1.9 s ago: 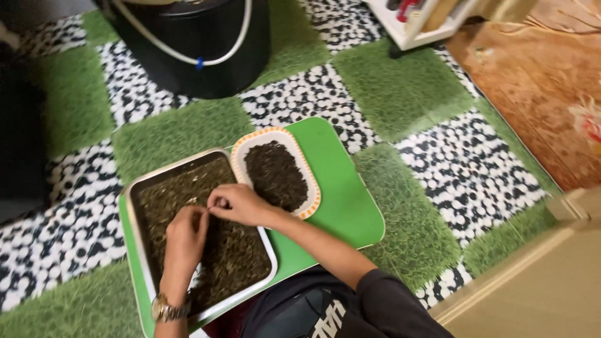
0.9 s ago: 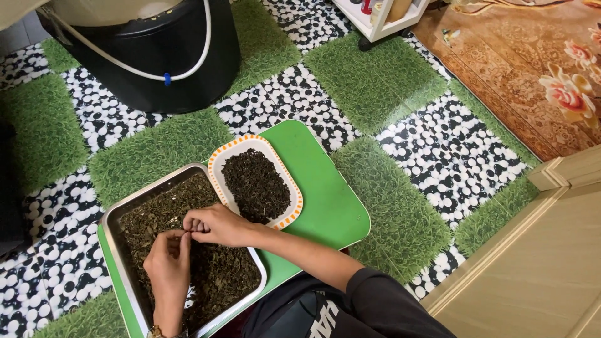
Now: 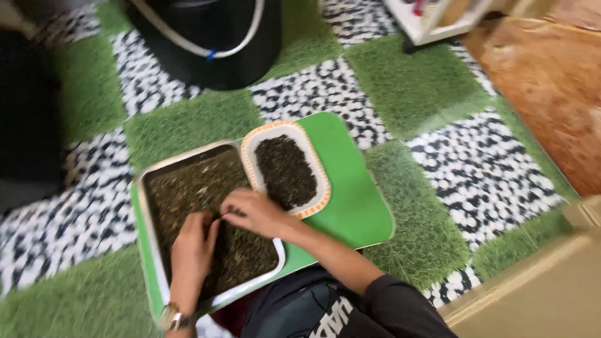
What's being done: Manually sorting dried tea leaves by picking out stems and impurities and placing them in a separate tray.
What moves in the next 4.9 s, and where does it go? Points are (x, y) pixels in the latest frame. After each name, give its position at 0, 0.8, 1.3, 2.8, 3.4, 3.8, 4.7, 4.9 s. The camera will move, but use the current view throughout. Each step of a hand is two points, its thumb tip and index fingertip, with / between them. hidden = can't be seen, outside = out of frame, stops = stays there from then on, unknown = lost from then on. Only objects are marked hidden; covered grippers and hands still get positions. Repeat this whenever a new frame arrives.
left hand: (217, 224)/(210, 218) (189, 225)/(183, 221) (206, 207)/(201, 206) (213, 229)/(212, 225) (229, 250)/(227, 250) (220, 226)/(213, 215) (207, 207)/(209, 198) (199, 210)/(199, 205)
right hand: (225, 216)/(224, 214) (291, 188)/(290, 181) (289, 186)/(286, 183) (242, 219)/(239, 216) (255, 229)/(250, 226) (281, 194)/(278, 188) (234, 201)/(232, 194) (231, 202)/(230, 197)

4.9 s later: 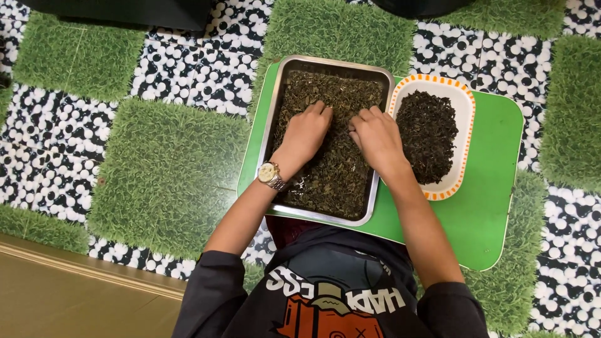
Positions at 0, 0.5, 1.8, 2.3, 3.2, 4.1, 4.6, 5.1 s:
small dried tea leaf piece: hidden hidden (332, 136) (337, 150) (340, 149) (338, 149) (336, 156) (337, 160)
left hand: (323, 124)/(325, 120) (312, 136)/(308, 135) (330, 142)/(329, 137) (336, 152)/(336, 143) (338, 150)/(340, 146) (337, 150)/(337, 147) (328, 154)/(329, 151) (332, 163)/(333, 160)
right hand: (353, 134)/(355, 129) (362, 140)/(362, 140) (387, 157)/(389, 151) (339, 152)/(338, 144) (345, 149)/(343, 146) (341, 151)/(340, 150) (342, 157)/(343, 155) (343, 161)/(344, 159)

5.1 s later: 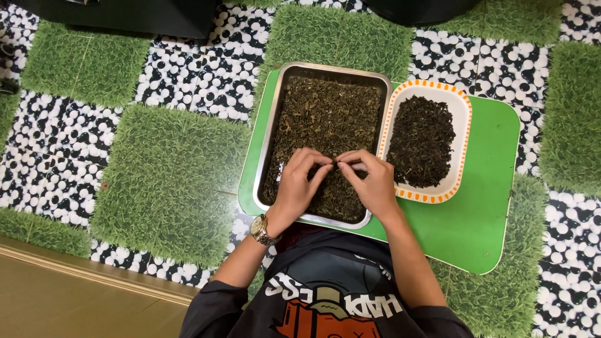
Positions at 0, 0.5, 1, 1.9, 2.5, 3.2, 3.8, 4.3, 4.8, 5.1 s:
left hand: (329, 165)/(331, 162) (334, 174)/(338, 171) (332, 176)/(331, 174) (306, 143)/(294, 118) (347, 159)/(342, 134) (284, 101)/(285, 99) (288, 118)/(290, 112) (302, 125)/(294, 118) (301, 119)/(300, 111) (305, 125)/(301, 119)
right hand: (341, 163)/(341, 161) (344, 172)/(344, 168) (338, 173)/(339, 170) (427, 161)/(425, 159) (423, 163)/(422, 160) (422, 162)/(420, 161) (420, 164)/(420, 161) stops

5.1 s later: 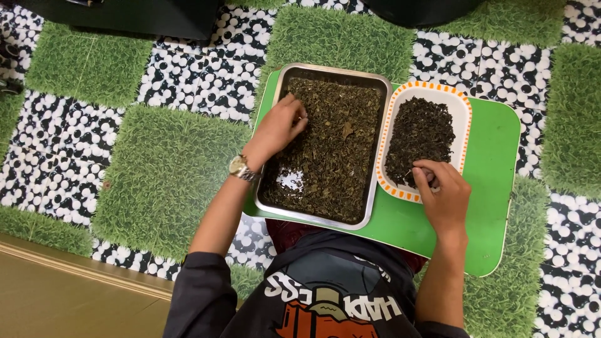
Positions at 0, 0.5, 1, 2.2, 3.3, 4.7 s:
small dried tea leaf piece: hidden (341, 162) (348, 169) (335, 180) hidden hidden
left hand: (305, 126)/(301, 121) (337, 162)/(342, 160) (346, 170)/(350, 166) (336, 186)/(338, 180) (314, 185)/(307, 174) (306, 176)/(301, 173)
right hand: (415, 167)/(415, 165) (347, 178)/(351, 166) (350, 172)/(351, 164) (337, 179)/(339, 179) (330, 157)/(329, 146) (316, 161)/(318, 159)

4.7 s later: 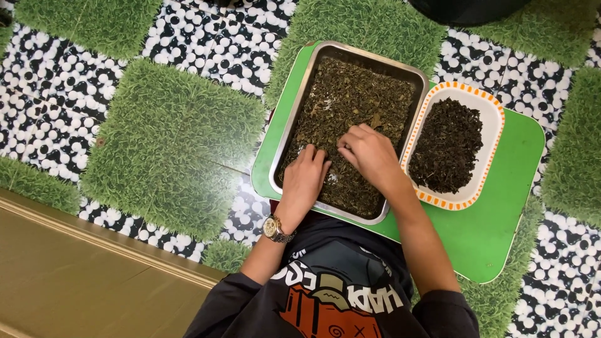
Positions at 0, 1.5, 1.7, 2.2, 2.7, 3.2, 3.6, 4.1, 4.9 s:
small dried tea leaf piece: hidden hidden hidden hidden hidden hidden hidden (347, 163) (359, 172)
left hand: (331, 163)/(325, 159) (344, 163)/(346, 161) (353, 178)/(353, 173) (341, 168)/(335, 161) (325, 152)/(325, 146) (335, 167)/(334, 161) (331, 166)/(332, 160) (345, 165)/(345, 162) (356, 174)/(358, 164)
right hand: (342, 149)/(344, 147) (372, 172)/(374, 169) (358, 178)/(358, 172) (438, 173)/(445, 172) (444, 174)/(448, 171) (443, 175)/(447, 172) (442, 176)/(445, 174) (397, 183)/(398, 180) (364, 173)/(364, 169)

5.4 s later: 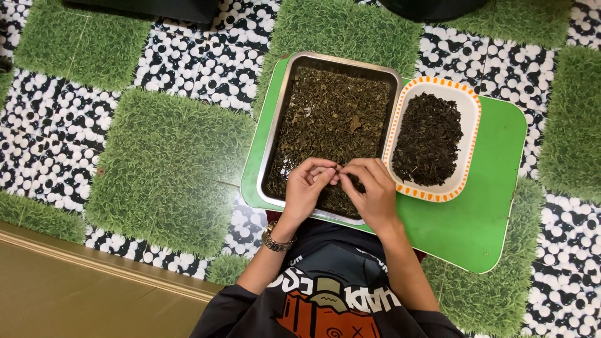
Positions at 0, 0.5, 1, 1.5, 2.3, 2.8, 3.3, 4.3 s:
small dried tea leaf piece: (338, 170) (345, 180) (366, 177) hidden hidden hidden hidden hidden
left hand: (333, 170)/(335, 162) (342, 183)/(344, 179) (340, 187)/(336, 182) (288, 152)/(284, 148) (331, 187)/(336, 170) (332, 190)/(333, 176) (342, 188)/(351, 171) (334, 187)/(345, 178)
right hand: (342, 171)/(341, 171) (349, 182)/(342, 171) (371, 181)/(369, 176) (427, 154)/(432, 152) (361, 161)/(360, 154) (362, 157)/(364, 155) (434, 157)/(439, 157) (355, 161)/(357, 157)

